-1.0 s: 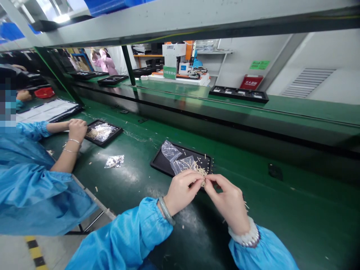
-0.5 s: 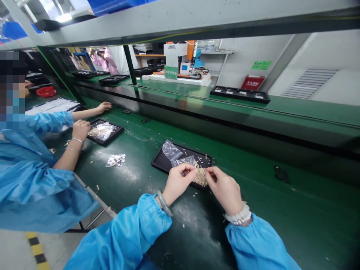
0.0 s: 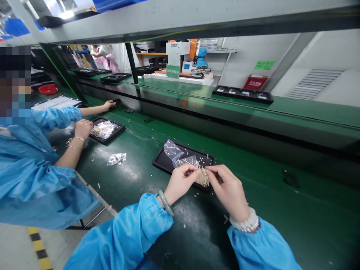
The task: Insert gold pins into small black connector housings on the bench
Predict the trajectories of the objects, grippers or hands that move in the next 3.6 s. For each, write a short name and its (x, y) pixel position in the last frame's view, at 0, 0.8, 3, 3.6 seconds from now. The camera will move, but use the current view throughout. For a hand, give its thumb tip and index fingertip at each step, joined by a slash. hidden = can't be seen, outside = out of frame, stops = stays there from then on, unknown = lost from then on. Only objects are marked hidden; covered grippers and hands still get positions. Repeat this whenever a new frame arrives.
right hand: (208, 172)/(204, 170) (207, 176)/(203, 175) (197, 226)/(201, 236) (236, 198)/(234, 201)

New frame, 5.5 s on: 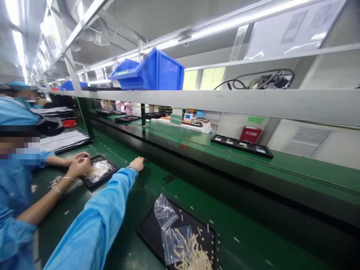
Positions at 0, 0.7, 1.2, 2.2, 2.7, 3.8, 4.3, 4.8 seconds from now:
flat black plastic housing: hidden (152, 163) (158, 177) outside outside outside outside outside
left hand: (147, 161)/(146, 157) (153, 165)/(153, 162) outside outside outside outside outside outside

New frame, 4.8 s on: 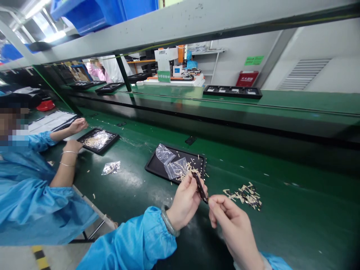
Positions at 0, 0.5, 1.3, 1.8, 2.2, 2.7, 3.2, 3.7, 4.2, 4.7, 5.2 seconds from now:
flat black plastic housing: (200, 187) (201, 187) (200, 188) (200, 188) (212, 190) (211, 194) stops
left hand: (198, 177)/(199, 180) (197, 178)/(199, 180) (193, 180)/(195, 182) (198, 177)/(195, 181) (205, 183)/(209, 177) (205, 187)/(211, 191) (202, 187)/(212, 190) (202, 187)/(211, 190) (201, 187)/(209, 191) stops
right hand: (209, 199)/(208, 205) (215, 199)/(212, 203) (218, 205)/(214, 203) (224, 216)/(213, 206) (221, 199)/(218, 200) (217, 199)/(217, 205) (215, 198)/(217, 206) (216, 197)/(216, 204) (216, 198)/(216, 203) (215, 197)/(216, 203) (216, 194)/(218, 205)

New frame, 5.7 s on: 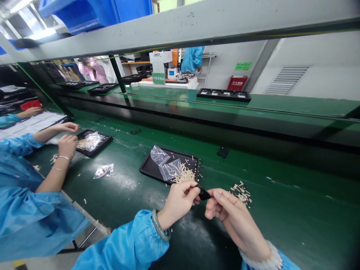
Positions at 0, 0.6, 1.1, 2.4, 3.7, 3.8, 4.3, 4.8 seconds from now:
flat black plastic housing: (203, 194) (205, 198) (199, 163) (213, 146) stops
tiny beige and black strip: hidden hidden hidden hidden (210, 198) (209, 196) (191, 178) (185, 174)
left hand: (199, 189)/(202, 194) (200, 191)/(201, 201) (198, 190)/(195, 169) (212, 213)/(213, 212) (209, 198)/(208, 200) (206, 195)/(208, 199) (190, 178)/(191, 181) (180, 177)/(187, 178)
right hand: (214, 192)/(207, 194) (212, 192)/(215, 206) (208, 164)/(205, 163) (226, 194)/(224, 188) (211, 197)/(211, 206) (211, 197)/(209, 201) (195, 184)/(191, 181) (188, 179)/(184, 176)

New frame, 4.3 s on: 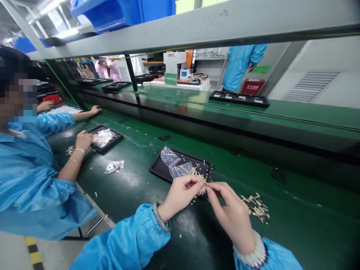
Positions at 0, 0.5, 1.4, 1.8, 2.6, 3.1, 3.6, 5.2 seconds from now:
tiny beige and black strip: (205, 184) (198, 178) (201, 175) (199, 177) (199, 179) hidden hidden hidden
left hand: (204, 183)/(204, 187) (193, 182)/(201, 183) (196, 175)/(195, 179) (198, 177)/(197, 181) (197, 181)/(201, 183) (193, 180)/(197, 178) (196, 183)/(198, 182) (147, 127)/(144, 124)
right hand: (210, 191)/(206, 187) (201, 184)/(197, 181) (208, 178)/(202, 174) (204, 180)/(201, 179) (202, 183)/(199, 183) (207, 182)/(208, 180) unknown

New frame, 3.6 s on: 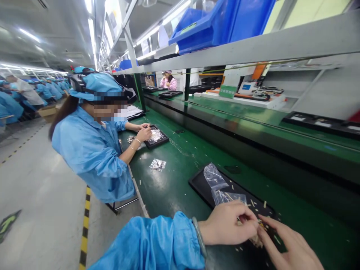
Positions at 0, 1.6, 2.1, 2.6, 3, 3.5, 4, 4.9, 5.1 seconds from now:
flat black plastic housing: (179, 132) hidden (208, 128) outside outside outside outside outside outside
left hand: (257, 225)/(259, 226) (195, 135)/(192, 132) (210, 132)/(208, 131) (293, 248)/(283, 241) (285, 262)/(275, 246) (278, 256)/(271, 243) (282, 262)/(275, 247) (274, 241)/(275, 245) (273, 242)/(278, 245)

